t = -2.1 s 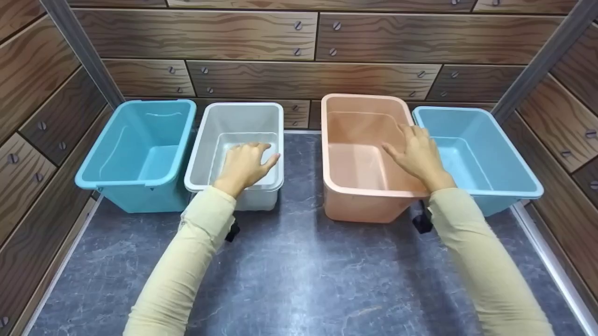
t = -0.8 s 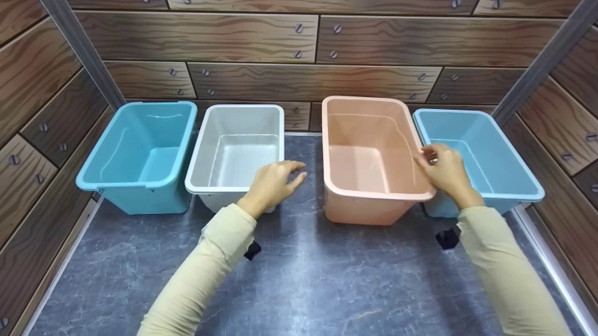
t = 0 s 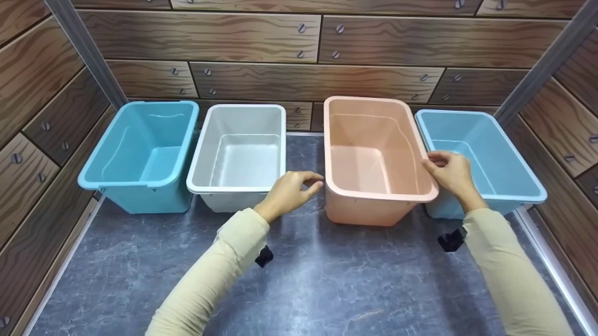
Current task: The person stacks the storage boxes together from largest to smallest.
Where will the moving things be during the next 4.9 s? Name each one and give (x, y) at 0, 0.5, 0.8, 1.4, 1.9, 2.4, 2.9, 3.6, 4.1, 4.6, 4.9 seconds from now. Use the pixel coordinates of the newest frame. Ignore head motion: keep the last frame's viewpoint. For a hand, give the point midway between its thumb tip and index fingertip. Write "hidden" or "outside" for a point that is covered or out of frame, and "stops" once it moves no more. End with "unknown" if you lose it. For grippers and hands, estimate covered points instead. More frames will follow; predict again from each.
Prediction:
peach plastic storage box: (374, 159) (374, 159) (373, 159) (373, 158) (373, 158) (371, 159) (366, 162) (362, 163) stops
right hand: (429, 162) (429, 163) (429, 164) (429, 165) (429, 165) (427, 164) (422, 167) (417, 164) (416, 166) (414, 168) (413, 170)

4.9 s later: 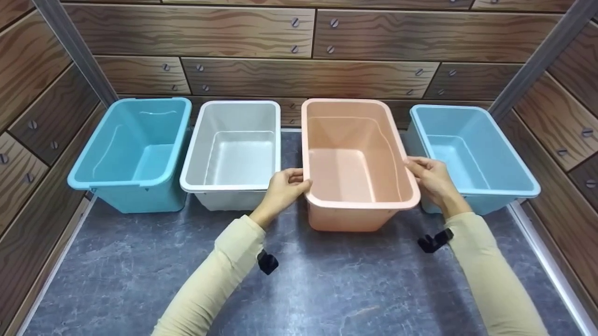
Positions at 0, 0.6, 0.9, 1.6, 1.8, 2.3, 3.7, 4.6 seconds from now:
peach plastic storage box: (354, 163) (350, 166) (349, 166) (347, 168) (346, 169) (342, 172) (339, 176) (334, 183)
left hand: (318, 182) (313, 185) (313, 185) (310, 188) (308, 189) (303, 191) (298, 185) (291, 195)
right hand: (408, 166) (403, 168) (403, 168) (400, 170) (400, 171) (398, 171) (394, 173) (388, 180)

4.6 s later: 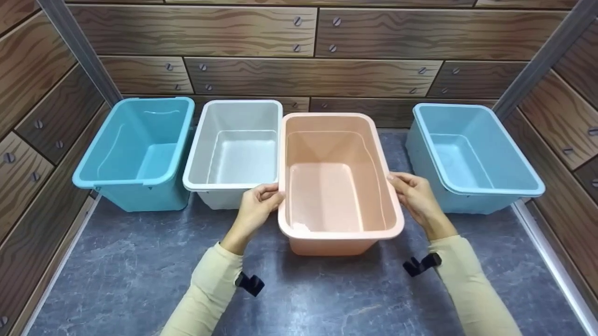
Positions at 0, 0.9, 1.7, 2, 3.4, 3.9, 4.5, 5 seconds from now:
left hand: (293, 194) (288, 200) (288, 204) (288, 204) (267, 194) (250, 193) (235, 196) (224, 200)
right hand: (390, 179) (389, 187) (390, 190) (390, 192) (391, 187) (397, 181) (395, 171) (384, 168)

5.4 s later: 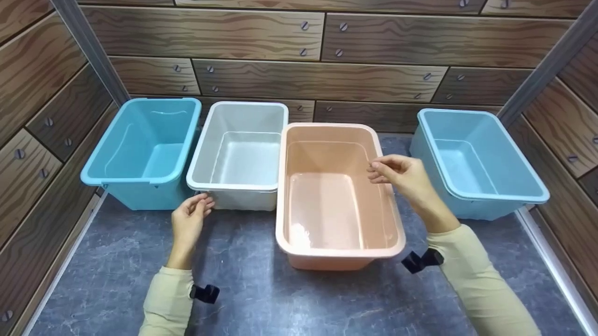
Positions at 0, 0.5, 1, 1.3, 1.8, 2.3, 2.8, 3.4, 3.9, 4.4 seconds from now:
white plastic storage box: (241, 154) (241, 154) (241, 154) (241, 154) (241, 154) (241, 153) (240, 154) (235, 157) (234, 157) (229, 153)
left hand: (218, 201) (207, 199) (201, 196) (201, 194) (202, 188) (209, 186) (210, 189) (200, 192) (198, 193) (192, 192)
right hand: (378, 169) (360, 171) (346, 174) (342, 172) (336, 169) (329, 168) (327, 168) (325, 170) (319, 173) (313, 174)

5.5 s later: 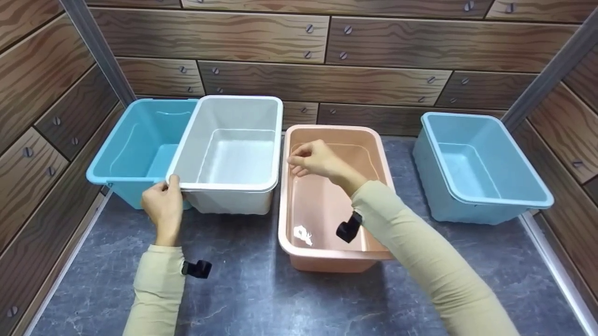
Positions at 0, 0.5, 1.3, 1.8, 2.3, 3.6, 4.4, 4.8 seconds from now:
left hand: (189, 191) (189, 190) (188, 190) (186, 185) (181, 169) (193, 161) (190, 161) (187, 160)
right hand: (297, 166) (286, 168) (279, 168) (281, 166) (280, 168) (285, 170) (286, 163) (288, 160)

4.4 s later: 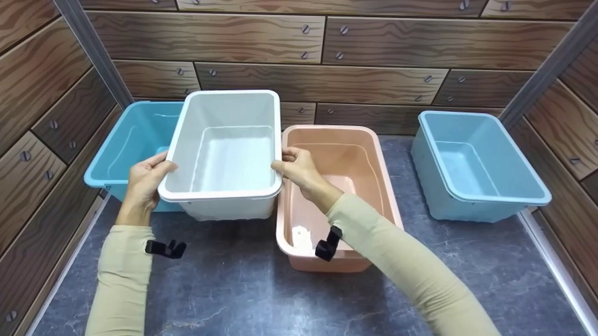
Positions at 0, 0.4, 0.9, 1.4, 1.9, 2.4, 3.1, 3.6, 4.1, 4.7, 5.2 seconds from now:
left hand: (187, 162) (185, 162) (186, 164) (182, 162) (180, 162) (177, 160) (175, 161) (172, 159) (169, 159) stops
right hand: (283, 164) (286, 160) (283, 163) (284, 165) (285, 164) (285, 162) (284, 158) (284, 156) (285, 156) (287, 153) (290, 152)

